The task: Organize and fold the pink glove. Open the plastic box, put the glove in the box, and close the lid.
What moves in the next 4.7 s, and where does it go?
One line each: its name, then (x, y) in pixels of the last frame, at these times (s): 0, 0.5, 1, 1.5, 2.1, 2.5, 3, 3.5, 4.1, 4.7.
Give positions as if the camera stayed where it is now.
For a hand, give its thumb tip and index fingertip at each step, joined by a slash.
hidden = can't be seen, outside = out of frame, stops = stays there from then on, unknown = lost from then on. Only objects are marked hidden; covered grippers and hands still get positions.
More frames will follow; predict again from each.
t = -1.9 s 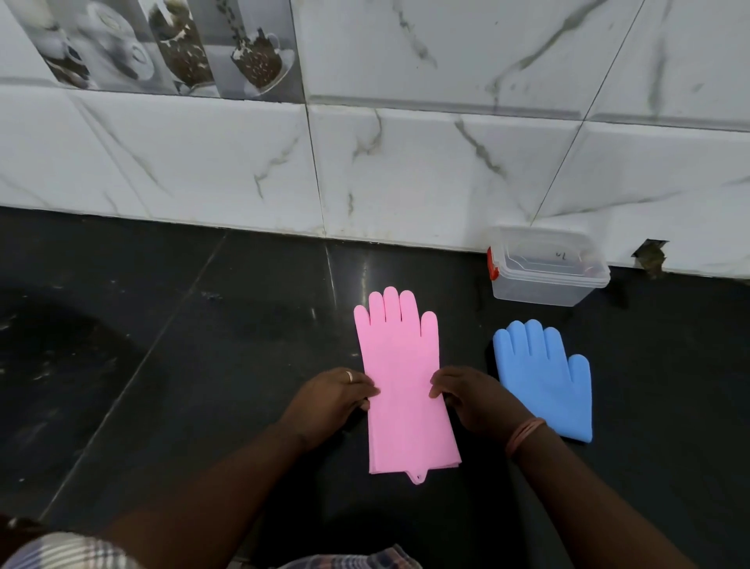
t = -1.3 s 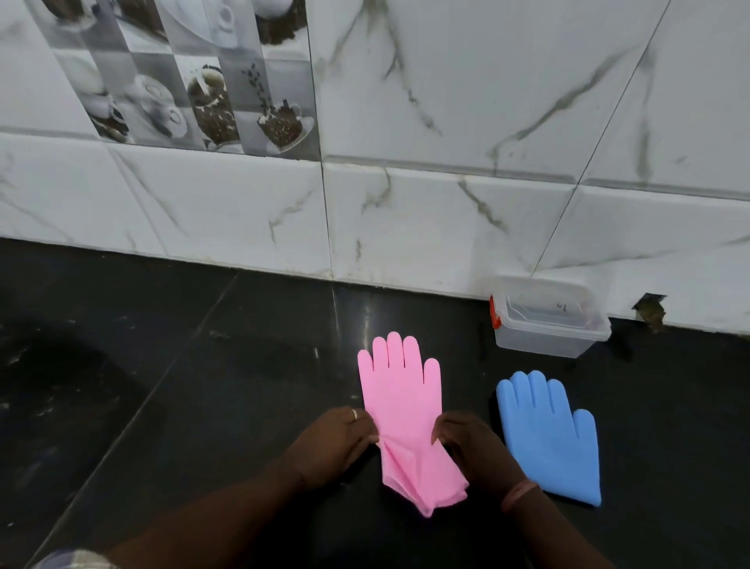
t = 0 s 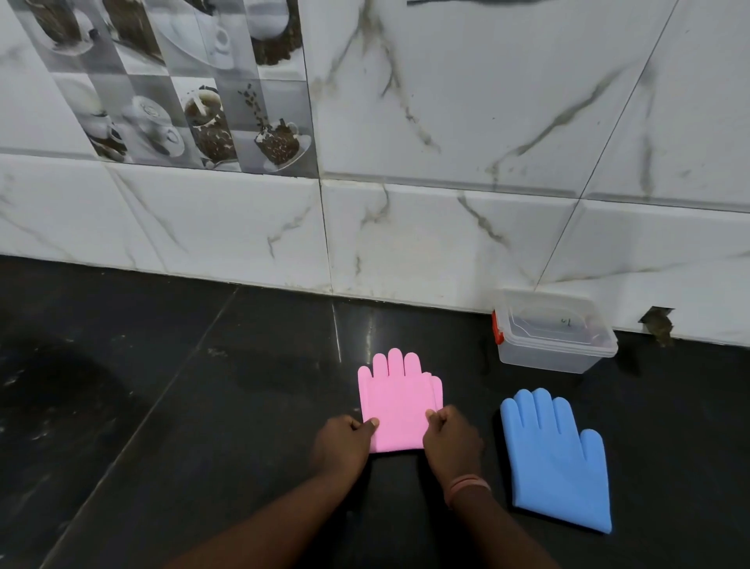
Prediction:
pink rubber glove: (400, 405) (396, 400) (409, 349) (405, 402) (416, 404) (432, 395) stops
clear plastic box: (552, 343) (552, 343) (552, 343) (552, 343) (552, 343) (552, 343) (555, 343) (350, 436) (328, 493) (326, 504)
clear plastic lid: (554, 321) (554, 321) (554, 321) (554, 321) (554, 321) (554, 321) (552, 321) (357, 404) (343, 466) (302, 448)
left hand: (373, 416)/(365, 442) (373, 403)/(366, 411) (380, 387)/(381, 408) (373, 386)/(383, 406) (389, 407)/(390, 394) (388, 411)/(393, 408) (356, 420)/(363, 414) (283, 393)/(311, 397) (294, 445)/(301, 437) (297, 463)/(302, 461)
right hand: (432, 412)/(435, 422) (419, 403)/(438, 406) (426, 373)/(434, 330) (400, 477)/(395, 438) (442, 411)/(450, 406) (472, 364)/(492, 366) (516, 335)/(511, 336) (421, 392)/(412, 400) (320, 466)/(349, 394) (294, 486)/(319, 397)

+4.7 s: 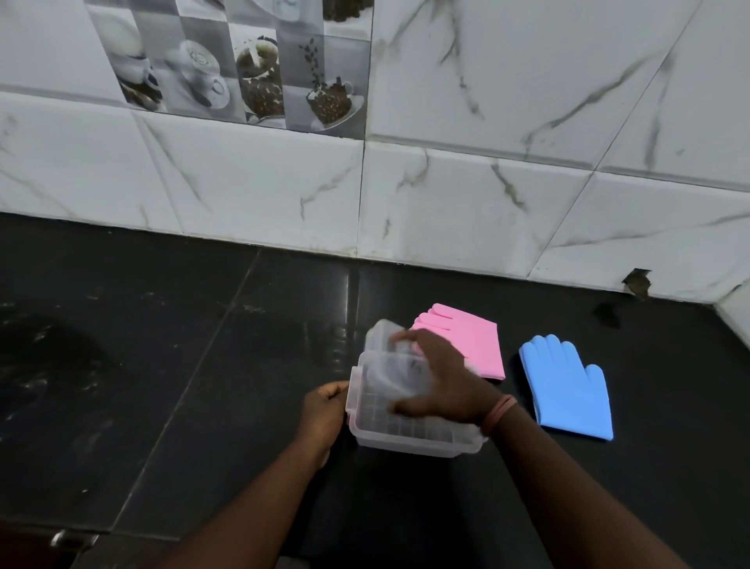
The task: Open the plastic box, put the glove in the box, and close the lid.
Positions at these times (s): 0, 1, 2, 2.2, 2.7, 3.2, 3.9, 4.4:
pink rubber glove: (464, 338) (464, 338) (418, 297) (430, 317) (435, 391) (435, 395) (432, 386) (415, 377)
clear plastic box: (412, 417) (424, 403) (537, 388) stops
clear plastic lid: (404, 366) (351, 315) stops
left hand: (360, 397)/(365, 395) (353, 344)/(369, 381) (458, 285)/(465, 303) (416, 317)/(435, 321) (424, 363)/(434, 370) (400, 370)/(392, 354) (413, 389)/(413, 351) (404, 406)/(404, 396)
right hand: (389, 402)/(395, 333) (414, 310)/(410, 314) (434, 311)/(428, 295) (413, 354)/(421, 334) (464, 385)/(466, 374) (457, 381)/(474, 370) (448, 372)/(449, 366) (427, 363)/(416, 350)

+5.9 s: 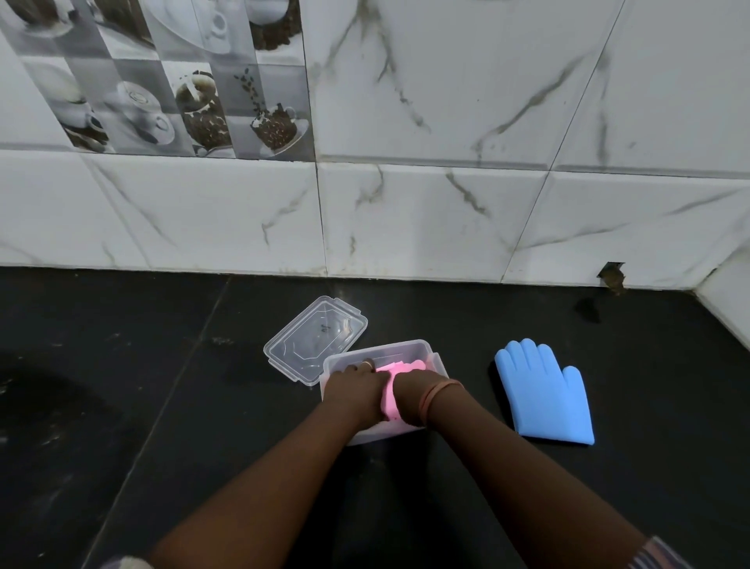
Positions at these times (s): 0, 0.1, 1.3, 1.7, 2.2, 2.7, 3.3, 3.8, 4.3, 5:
pink rubber glove: (394, 387) (396, 386) (435, 396) (413, 409) stops
blue rubber glove: (545, 394) (545, 394) (523, 354) (403, 340) (401, 367) (400, 379) (414, 381) (423, 380) (418, 385) (416, 368)
clear plastic box: (382, 393) (382, 393) (382, 393) (382, 393) (382, 393) (382, 393) (416, 398) (425, 392) (425, 385) (428, 378)
left hand: (390, 409)/(387, 377) (391, 409)/(388, 377) (416, 379)/(427, 386) (383, 313)/(411, 324) (390, 362)/(393, 351) (371, 378)/(347, 362) (392, 376)/(373, 384) (401, 401)/(400, 356) (398, 399)/(398, 370) (374, 371)/(374, 368)
right hand: (383, 407)/(385, 393) (384, 406)/(384, 395) (525, 350)/(524, 337) (418, 383)/(403, 358) (437, 364)/(436, 359) (438, 370)/(449, 348) (443, 360)/(443, 340) (439, 359)/(432, 342) (435, 396)/(402, 362) (413, 393)/(405, 384)

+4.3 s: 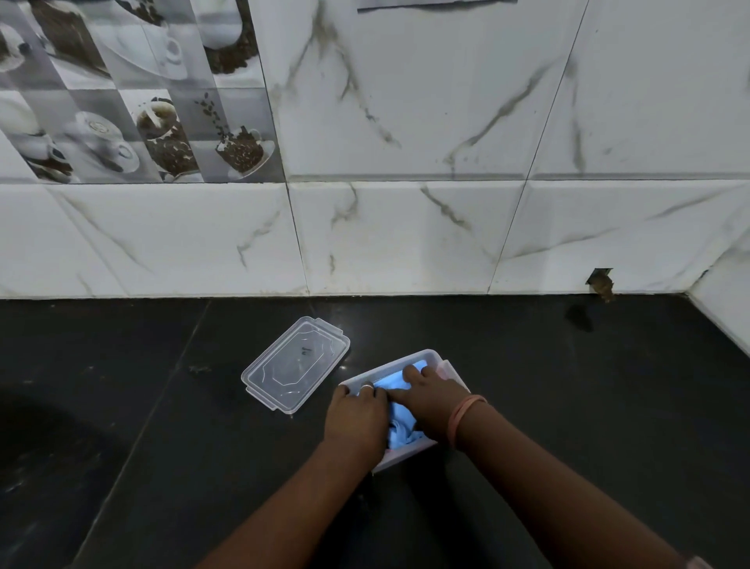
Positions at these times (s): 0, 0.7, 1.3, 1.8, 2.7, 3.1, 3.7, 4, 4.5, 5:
pink rubber glove: (362, 462) (362, 462) (362, 462) (362, 462) (362, 462) (362, 462) (362, 462) (384, 416) (406, 366) (421, 335)
blue rubber glove: (398, 411) (396, 393) (389, 406) (402, 400) (402, 400) (402, 400) (402, 400) (402, 400) (400, 386) (412, 311)
clear plastic box: (402, 413) (405, 406) (401, 411) (401, 411) (401, 411) (401, 411) (404, 409) (402, 407) (401, 394) (412, 320)
clear plastic lid: (295, 364) (295, 364) (296, 360) (304, 360) (392, 363) (402, 379) (403, 392) (402, 393) (402, 384) (411, 309)
left hand: (378, 426)/(378, 394) (352, 397)/(353, 393) (292, 394)/(282, 397) (282, 393)/(284, 405) (340, 385)/(350, 341) (360, 368)/(343, 331) (357, 371)/(350, 348) (355, 372)/(353, 353) (344, 364)/(327, 368) (368, 320)/(366, 319)
right hand: (418, 420)/(383, 386) (394, 420)/(385, 410) (399, 395)/(389, 367) (424, 341)/(419, 376) (441, 355)/(432, 366) (468, 370)/(458, 358) (461, 390)/(458, 370) (456, 399)/(458, 374) (455, 383)/(457, 365) (464, 317)/(458, 320)

